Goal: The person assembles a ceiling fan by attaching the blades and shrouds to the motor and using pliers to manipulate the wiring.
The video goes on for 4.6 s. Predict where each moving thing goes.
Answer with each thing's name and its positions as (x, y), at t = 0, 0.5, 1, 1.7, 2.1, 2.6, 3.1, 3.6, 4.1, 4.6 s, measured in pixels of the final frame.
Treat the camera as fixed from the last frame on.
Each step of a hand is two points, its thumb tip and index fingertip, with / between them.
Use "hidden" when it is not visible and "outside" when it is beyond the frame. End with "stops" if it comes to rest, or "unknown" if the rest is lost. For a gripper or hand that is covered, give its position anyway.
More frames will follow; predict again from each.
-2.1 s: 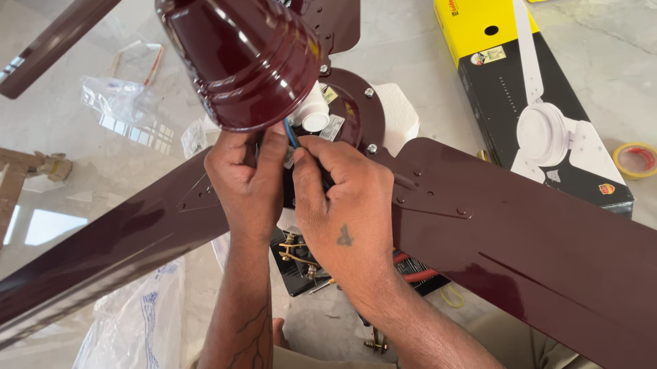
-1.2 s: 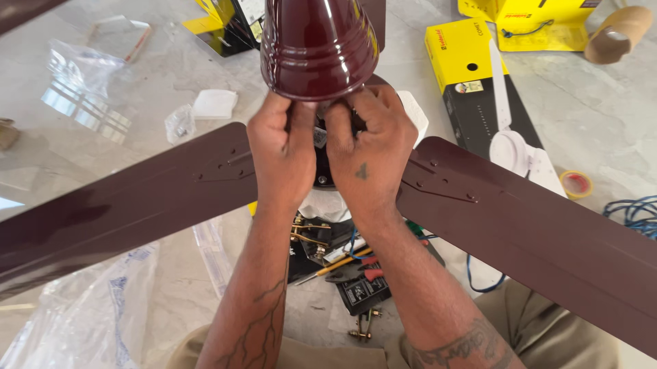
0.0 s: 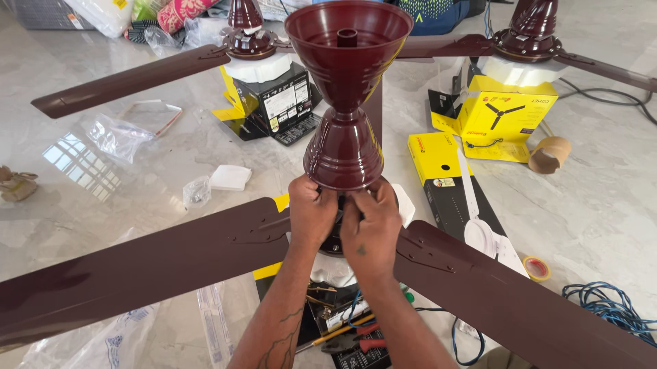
blue and black twisted wire: (354, 303) (353, 302) (351, 292) (352, 280) (356, 275) (360, 274) (363, 255) (366, 271) (354, 283) (350, 278)
left hand: (336, 178)/(342, 179) (344, 179)/(344, 181) (346, 176)/(344, 173) (337, 180)/(339, 179) (361, 201)/(309, 138) (377, 187)/(334, 132) (340, 189)/(345, 180) (348, 194)/(349, 178) (341, 192)/(350, 177) (339, 190)/(347, 179)
right hand: (351, 199)/(348, 185) (347, 203)/(351, 187) (352, 194)/(354, 188) (348, 182)/(348, 189) (359, 183)/(353, 185) (364, 187)/(358, 192) (360, 186)/(357, 190) (358, 186)/(356, 189) (348, 184)/(348, 184) (350, 180)/(351, 188)

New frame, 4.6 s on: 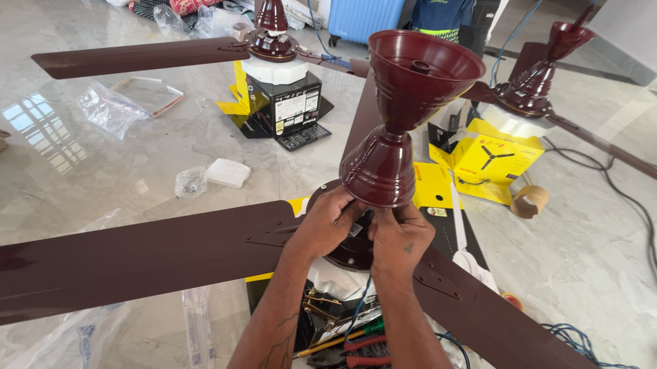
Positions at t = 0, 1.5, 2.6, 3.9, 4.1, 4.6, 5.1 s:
blue and black twisted wire: (364, 293) (367, 283) (364, 283) (366, 291) (360, 287) (421, 84) (421, 78)
right hand: (378, 195)/(377, 204) (379, 199)/(377, 203) (377, 202)/(374, 212) (374, 209)/(373, 211) (370, 202)/(368, 206) (371, 217)/(371, 217) (377, 211)/(377, 213)

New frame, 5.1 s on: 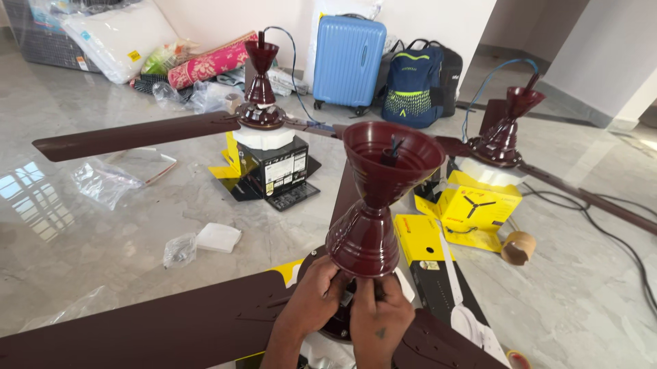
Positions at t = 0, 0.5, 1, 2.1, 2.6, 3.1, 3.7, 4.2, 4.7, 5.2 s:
blue and black twisted wire: (395, 147) (408, 135) (413, 123) (396, 90) (469, 114) (452, 84) (418, 113) (397, 80) (313, 99) (298, 132)
right hand: (365, 274)/(366, 275) (363, 276)/(361, 275) (359, 277)/(359, 277) (358, 281)/(357, 286) (364, 271)/(362, 274) (360, 280)/(362, 278) (369, 272)/(366, 270) (367, 281)/(369, 278) (362, 290)/(361, 295) (368, 285)/(372, 279)

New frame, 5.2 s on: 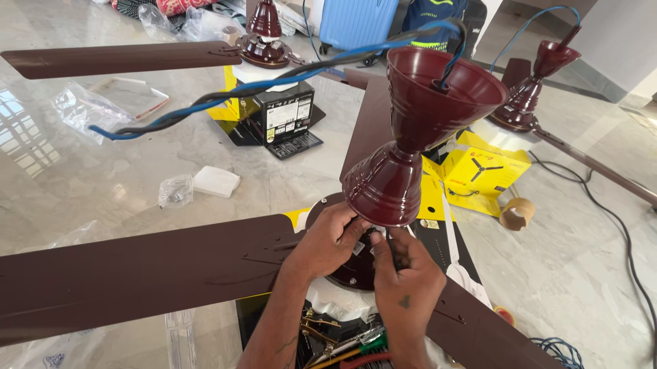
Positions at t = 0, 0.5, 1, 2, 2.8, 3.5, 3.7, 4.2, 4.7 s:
blue and black twisted wire: (318, 67) (337, 110) (383, 150) (427, 182) (528, 315) (514, 213) (507, 213) (483, 174) (524, 151)
red-handled pliers: (361, 360) (361, 360) (361, 360) (361, 360) (361, 360) outside outside outside outside
left hand: (368, 222)/(378, 216) (366, 224)/(378, 216) (364, 224)/(374, 216) (359, 227)/(375, 218) (378, 236)/(375, 222) (392, 250)/(386, 253) (387, 253)/(388, 254) (356, 276)/(367, 274) (368, 293)/(380, 289)
right hand: (382, 238)/(385, 233) (381, 228)/(378, 234) (377, 223)/(376, 229) (382, 230)/(377, 230) outside outside/(349, 365) outside/(352, 363) outside outside

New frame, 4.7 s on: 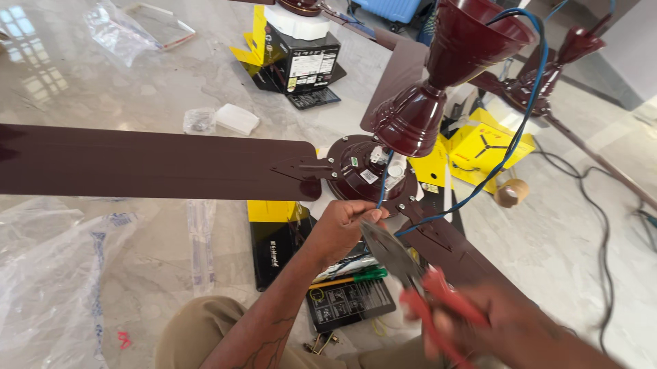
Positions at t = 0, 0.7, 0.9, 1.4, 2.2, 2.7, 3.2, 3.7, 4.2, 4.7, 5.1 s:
blue and black twisted wire: (531, 108) (547, 113) (544, 111) (544, 116) (548, 108) (552, 108) (547, 114) (547, 114) (542, 128) (551, 111) (552, 117)
red-handled pliers: (419, 282) (421, 224) (420, 225) (426, 225) (427, 223) (431, 222) (472, 324) (445, 335) (410, 302) (423, 230) (420, 220)
left hand: (379, 213)/(388, 215) (385, 220)/(397, 227) (385, 219)/(397, 229) (389, 223)/(400, 232) (386, 215)/(397, 232) (387, 217)/(399, 232) (430, 313)/(439, 310) (396, 253)/(407, 249) (411, 183)/(427, 172) (421, 188)/(424, 175) (420, 185)/(421, 173)
right hand: (432, 308)/(419, 313) (447, 257)/(429, 240) (454, 259)/(436, 240) (428, 244)/(453, 252) (435, 251)/(446, 253) (446, 248)/(450, 240) (458, 312)/(443, 308) (412, 317)/(398, 296) (410, 301)/(402, 272) (397, 267)/(401, 243) (400, 250)/(395, 251)

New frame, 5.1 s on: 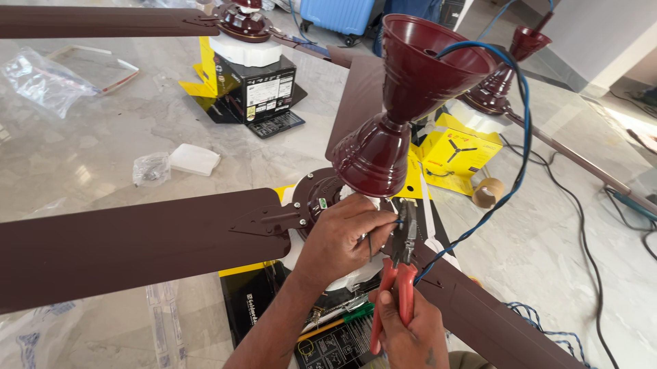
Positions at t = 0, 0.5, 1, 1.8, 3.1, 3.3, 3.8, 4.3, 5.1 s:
blue and black twisted wire: (528, 138) (522, 150) (526, 148) (520, 160) (524, 146) (519, 152) (527, 145) stops
red-handled pliers: (400, 264) (420, 265) (430, 264) (418, 275) (424, 266) (436, 268) (450, 288) (429, 295) (427, 284)
left hand: (394, 230)/(393, 217) (408, 259)/(392, 233) (408, 266)/(396, 245) (403, 232)/(397, 241) (395, 242)/(374, 241) (386, 231)/(366, 245) (394, 248)/(403, 241) (386, 230)/(393, 227) (406, 256)/(397, 256)
right hand: (385, 294)/(379, 292) (413, 298)/(419, 284) (426, 290)/(426, 300) (407, 293)/(404, 292) (414, 293)/(417, 295) (416, 280)/(396, 287) (439, 308)/(414, 309) (416, 316)/(407, 307) (416, 304)/(429, 294)

